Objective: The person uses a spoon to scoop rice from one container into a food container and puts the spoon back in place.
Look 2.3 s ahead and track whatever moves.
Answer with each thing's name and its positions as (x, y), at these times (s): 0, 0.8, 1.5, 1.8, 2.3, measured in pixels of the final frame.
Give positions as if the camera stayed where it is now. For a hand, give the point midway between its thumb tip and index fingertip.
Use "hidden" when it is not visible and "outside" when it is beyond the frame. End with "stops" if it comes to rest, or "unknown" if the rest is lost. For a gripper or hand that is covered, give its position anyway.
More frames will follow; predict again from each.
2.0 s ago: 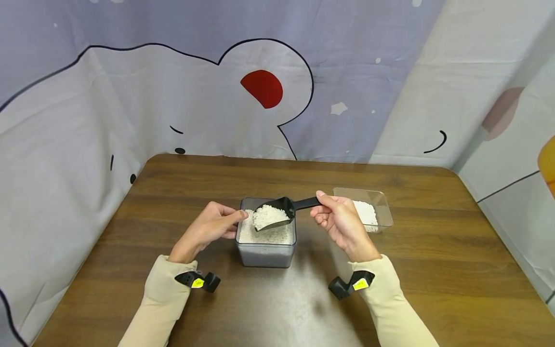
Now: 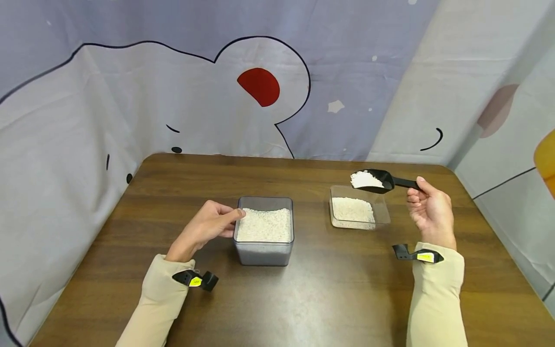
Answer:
black plastic scoop: (386, 180) (397, 194) (391, 189) (375, 184) (335, 188)
right hand: (413, 179) (422, 185) (416, 181) (400, 179) (363, 179)

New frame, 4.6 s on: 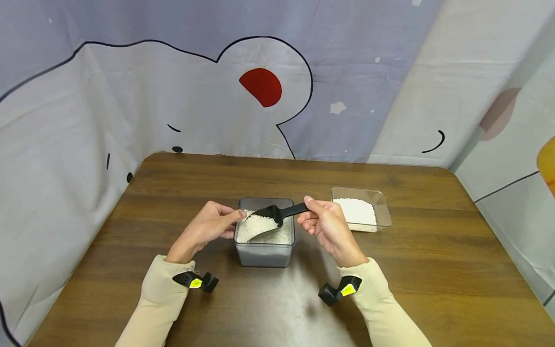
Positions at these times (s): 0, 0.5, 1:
black plastic scoop: (277, 215) (283, 210) (297, 201)
right hand: (299, 203) (309, 198) (322, 192)

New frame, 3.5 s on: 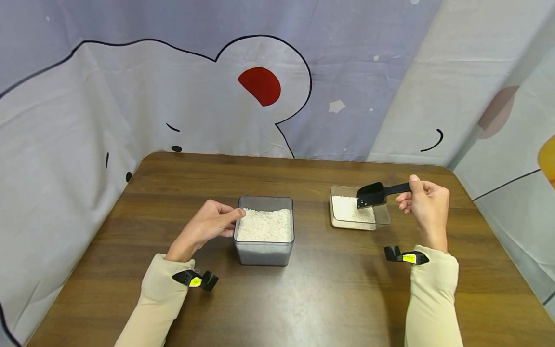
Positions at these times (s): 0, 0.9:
black plastic scoop: (382, 192) (360, 184)
right hand: (403, 182) (389, 176)

